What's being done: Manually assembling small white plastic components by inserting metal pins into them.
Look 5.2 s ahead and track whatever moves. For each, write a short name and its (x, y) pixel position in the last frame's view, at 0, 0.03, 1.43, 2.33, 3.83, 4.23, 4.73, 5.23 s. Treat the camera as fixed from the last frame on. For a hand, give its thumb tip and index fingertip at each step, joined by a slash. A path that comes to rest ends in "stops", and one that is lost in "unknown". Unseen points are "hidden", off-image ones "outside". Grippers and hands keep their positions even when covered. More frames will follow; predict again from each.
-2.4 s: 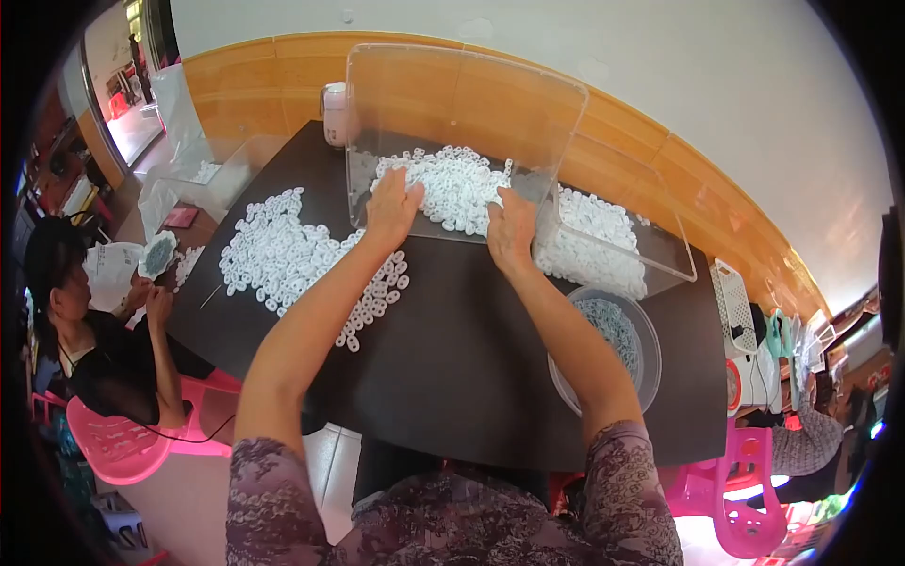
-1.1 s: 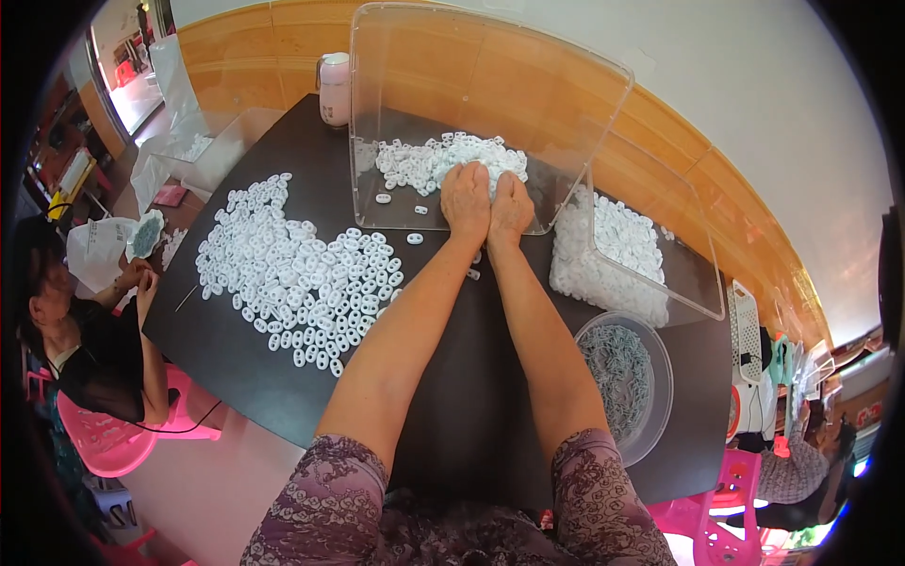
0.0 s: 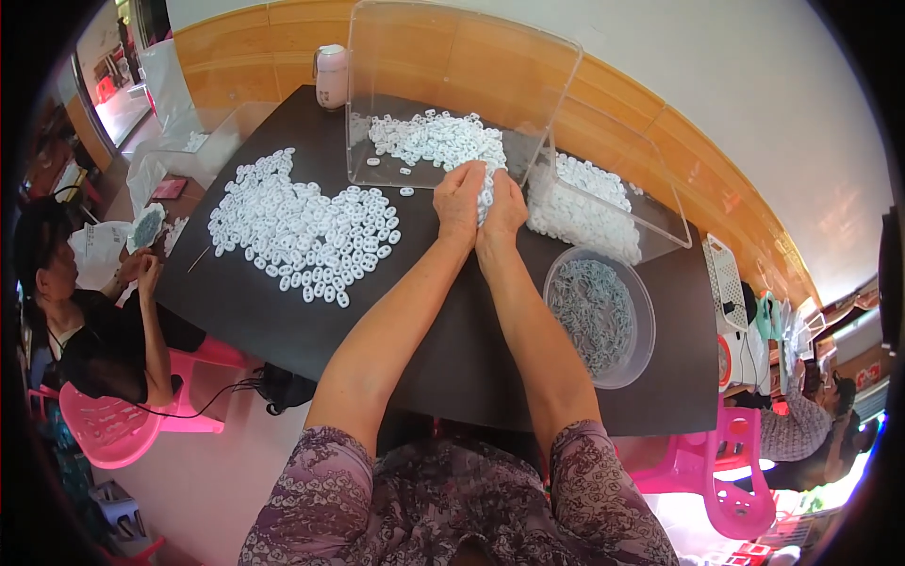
handful of white plastic pieces: (485, 195) (485, 199) (462, 239) (478, 246) (470, 253) stops
left hand: (478, 165)/(481, 163) (478, 171)/(481, 168) (438, 203)/(447, 188) (446, 226)/(444, 210) (415, 312)/(426, 290) (508, 370)/(520, 360) (509, 371)/(511, 369) (485, 387)/(482, 381)
right hand: (502, 170)/(495, 169) (503, 174)/(496, 172) (495, 216)/(491, 200) (498, 194)/(492, 185) (495, 220)/(482, 207) (531, 312)/(526, 301) (591, 329)/(590, 320) (565, 321)/(563, 318)

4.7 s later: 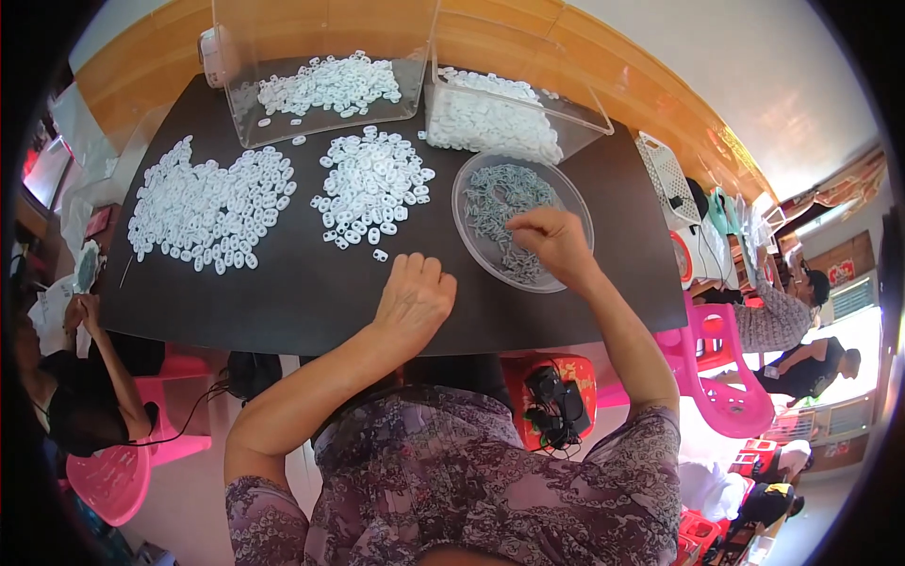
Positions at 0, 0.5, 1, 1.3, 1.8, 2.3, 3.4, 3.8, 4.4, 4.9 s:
small white plastic insert: hidden hidden hidden hidden hidden (373, 304) (358, 312) (355, 314) (337, 305) (327, 303)
small metal pin: hidden hidden hidden hidden hidden (483, 223) (371, 311) (369, 312) (351, 302) (340, 300)
left hand: (436, 296)/(437, 292) (410, 317)/(403, 310) (392, 320)/(388, 315) (386, 320)/(381, 319) (384, 320)/(380, 320) (368, 294)/(372, 298) (362, 315)/(367, 310) (361, 316)/(363, 314) (342, 308)/(346, 304) (332, 305)/(336, 298)
right hand: (516, 233)/(512, 225) (488, 233)/(485, 230) (476, 236)/(480, 237) (483, 231)/(484, 231) (479, 232)/(477, 233) (495, 221)/(492, 219) (382, 314)/(380, 302) (378, 316)/(376, 302) (358, 305)/(356, 291) (347, 300)/(346, 289)

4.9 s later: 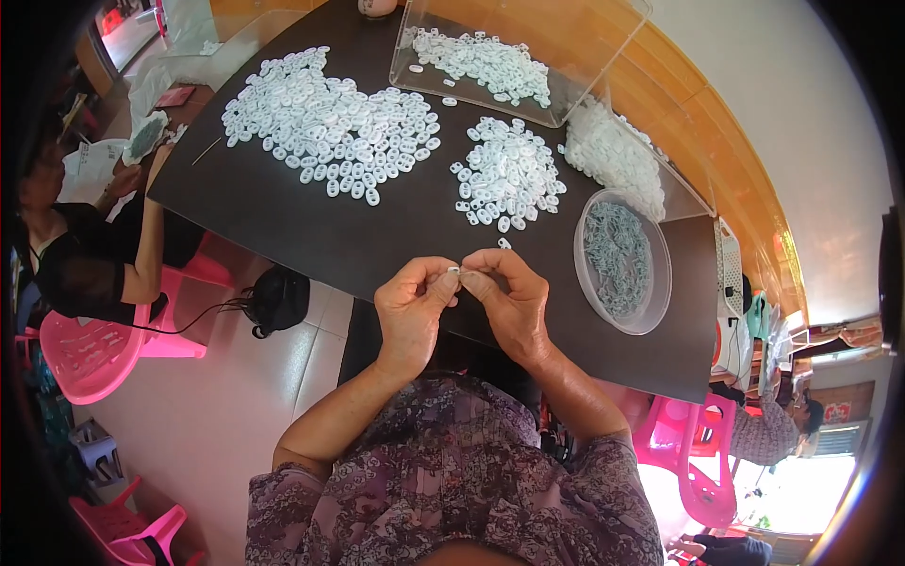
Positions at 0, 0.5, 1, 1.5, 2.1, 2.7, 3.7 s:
small white plastic insert: (452, 270) (446, 267) (439, 266) (419, 250) (424, 256) (441, 257) (456, 263)
small metal pin: (461, 272) (454, 268) (445, 267) (431, 250) (433, 257) (449, 257) (466, 261)
white oval plastic shell: hidden hidden hidden hidden hidden (505, 220) (476, 253)
left hand: (455, 274)/(458, 269) (447, 273)/(451, 263) (441, 270)/(445, 264) (416, 252)/(419, 245) (417, 254)/(422, 253) (434, 253)/(439, 253) (456, 266)/(456, 255)
right hand: (469, 275)/(471, 264) (460, 275)/(461, 271) (452, 266)/(456, 273) (470, 231)/(469, 220) (525, 238)/(526, 233) (508, 226)/(512, 223) (491, 255)/(481, 241)

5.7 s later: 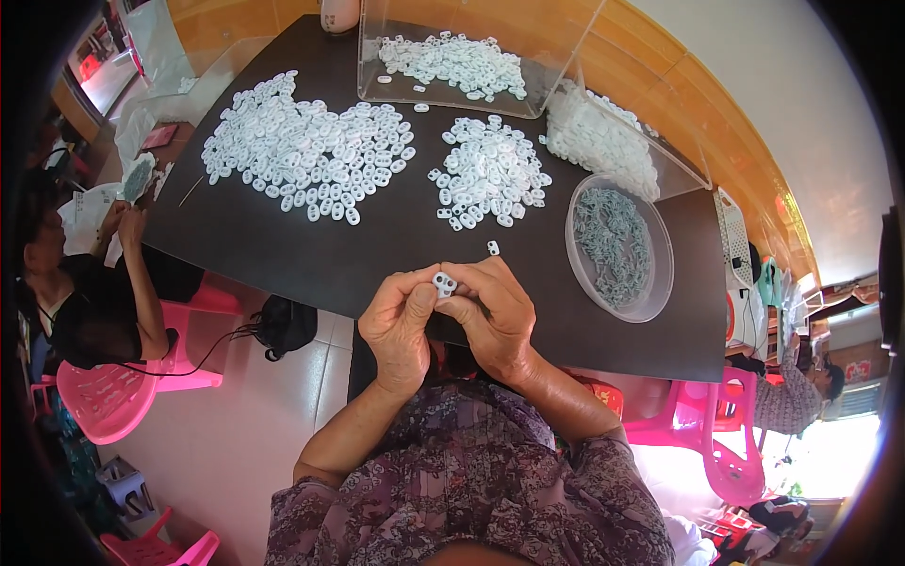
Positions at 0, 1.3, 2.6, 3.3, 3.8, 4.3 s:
left hand: (430, 289)/(433, 271) (419, 297)/(429, 288) (431, 296)/(445, 277) (480, 258)/(501, 247) (480, 262)/(488, 261) (487, 288)/(480, 281)
right hand: (443, 300)/(449, 269) (434, 308)/(441, 283) (455, 304)/(463, 283) (633, 136)/(637, 124) (596, 244)/(599, 237) (571, 248)/(574, 251)

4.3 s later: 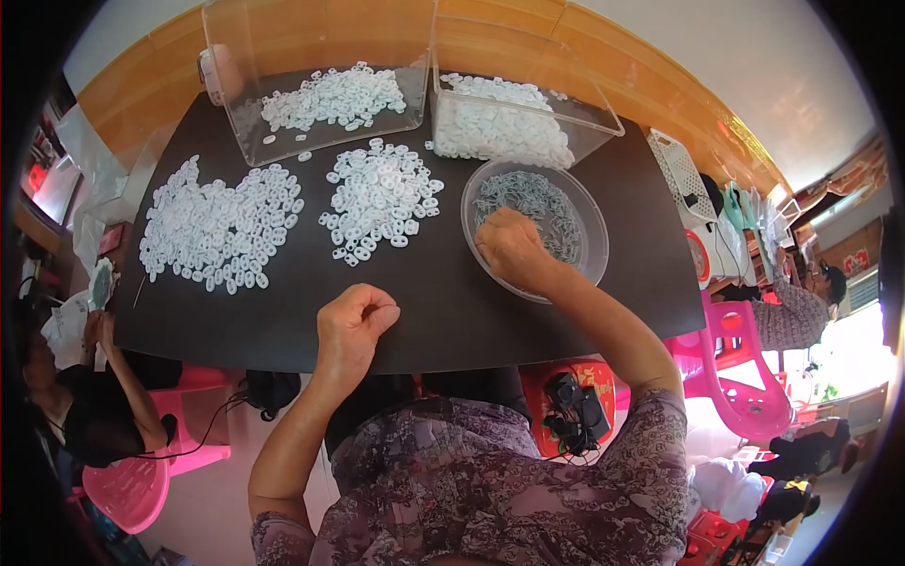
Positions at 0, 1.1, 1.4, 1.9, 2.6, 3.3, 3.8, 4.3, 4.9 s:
small white plastic insert: hidden (366, 324) (360, 326) (355, 330) (339, 321) (328, 315) (328, 314) (337, 314) (340, 322)
small metal pin: hidden (377, 322) (372, 325) (362, 328) (348, 319) (339, 309) (338, 309) (347, 308) (349, 316)
white oval plastic shell: hidden hidden hidden hidden hidden hidden (373, 258) (358, 295) (352, 305)
left hand: (395, 313)/(386, 309) (363, 321)/(368, 323) (360, 324)/(366, 323) (359, 328)/(362, 330) (340, 322)/(346, 319) (327, 315)/(333, 312) (328, 315)/(333, 311) (336, 317)/(339, 302) (343, 324)/(343, 310)
right hand: (485, 245)/(489, 247) (388, 325)/(384, 313) (382, 326)/(379, 315) (368, 329)/(367, 319) (357, 319)/(354, 314) (385, 252)/(379, 243) (381, 264)/(382, 259) (367, 292)/(361, 285) (362, 303)/(355, 297)

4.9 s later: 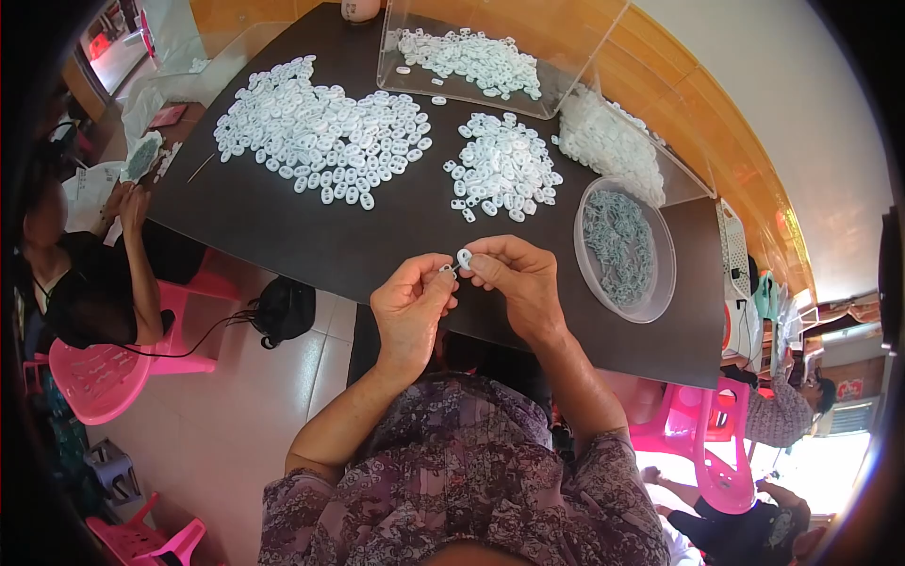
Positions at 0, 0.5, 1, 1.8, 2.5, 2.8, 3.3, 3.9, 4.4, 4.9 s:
small white plastic insert: (448, 270) (447, 270) (451, 268) (454, 280) (450, 288) (451, 294) (454, 301) (461, 307) stops
white oval plastic shell: (464, 258) (460, 261) (457, 264) (457, 273) (451, 283) (452, 287) (455, 295) (461, 305) stops
left hand: (448, 273)/(452, 260) (448, 274)/(452, 260) (453, 274)/(453, 250) (444, 277)/(449, 255) (442, 287)/(443, 268) (436, 287)/(442, 272) (441, 302)/(448, 283) (451, 312)/(453, 292) (445, 313)/(452, 297) (447, 314)/(449, 299)
right hand: (477, 259)/(468, 251) (473, 261)/(465, 254) (470, 267)/(464, 259) (461, 289)/(464, 262) (455, 297)/(458, 269) (453, 303)/(459, 272) (445, 304)/(462, 284) (453, 307)/(468, 293) (450, 313)/(468, 296) (447, 317)/(463, 298)

